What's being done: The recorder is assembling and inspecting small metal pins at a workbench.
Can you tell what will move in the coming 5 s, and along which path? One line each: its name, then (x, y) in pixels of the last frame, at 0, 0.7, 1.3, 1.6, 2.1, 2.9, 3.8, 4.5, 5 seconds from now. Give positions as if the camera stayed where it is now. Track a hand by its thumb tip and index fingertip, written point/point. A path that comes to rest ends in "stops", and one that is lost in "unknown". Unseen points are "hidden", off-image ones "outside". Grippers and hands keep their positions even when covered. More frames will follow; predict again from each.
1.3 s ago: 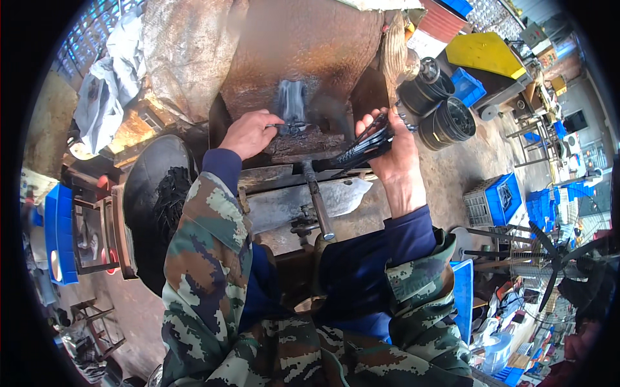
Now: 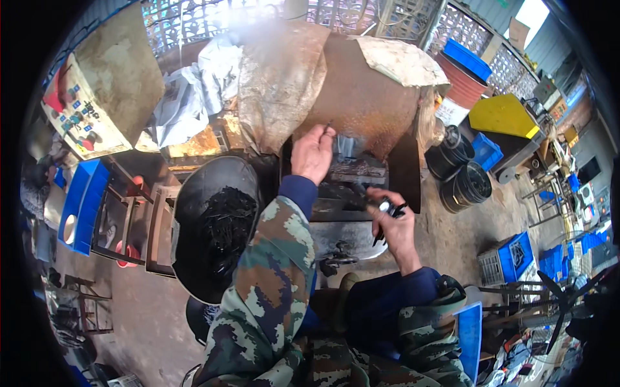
bundle of dark metal pins: (389, 219) (378, 123) (369, 143) (371, 152) (441, 164) (458, 252) (510, 337) outside outside
single dark metal pin: (326, 128) (337, 130) (329, 134) (348, 139) (385, 149) hidden hidden (450, 291) (457, 290)
hinged metal plate with pipe handle: (358, 196) (362, 155) (356, 141) stops
left hand: (327, 133)/(328, 134) (337, 135)/(339, 137) (334, 142)/(341, 140) (341, 140)/(344, 140) (394, 153)/(400, 155) (472, 238)/(468, 234) (523, 328)/(521, 326) (449, 286)/(452, 285) (452, 286)/(454, 284)
right hand: (370, 210)/(372, 197) (367, 108)/(370, 111) (377, 117)/(375, 117) (376, 129)/(379, 129) (418, 164)/(426, 154) (446, 276)/(443, 264) (496, 356)/(485, 355) outside outside

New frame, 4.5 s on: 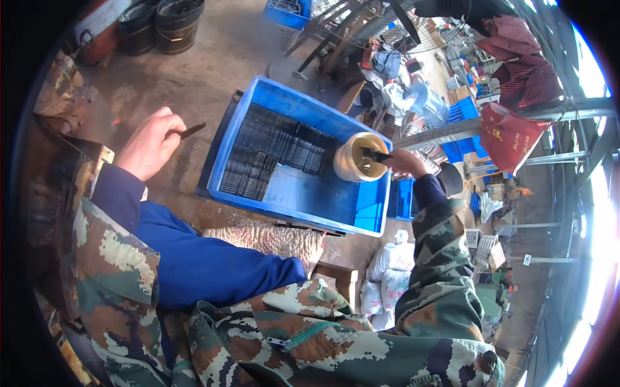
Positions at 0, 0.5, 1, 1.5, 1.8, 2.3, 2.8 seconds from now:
bundle of dark metal pins: (376, 155) (367, 159) (380, 164) (356, 152) (307, 169) (289, 176) (272, 187)
single dark metal pin: (189, 131) (193, 120) (201, 119) (181, 124) (185, 127) (176, 133) (166, 139)
left hand: (179, 133)/(182, 126) (180, 128)/(182, 122) (177, 131)/(176, 128) (168, 132)/(167, 128) (171, 136)/(170, 134) (164, 143)/(163, 140) (155, 148)/(155, 147)
right hand: (386, 165)/(393, 170) (370, 169)/(373, 166) (382, 170)/(387, 172) (362, 165)/(358, 176) (313, 176)/(312, 185) (290, 179)/(285, 189) (277, 188)/(287, 204)

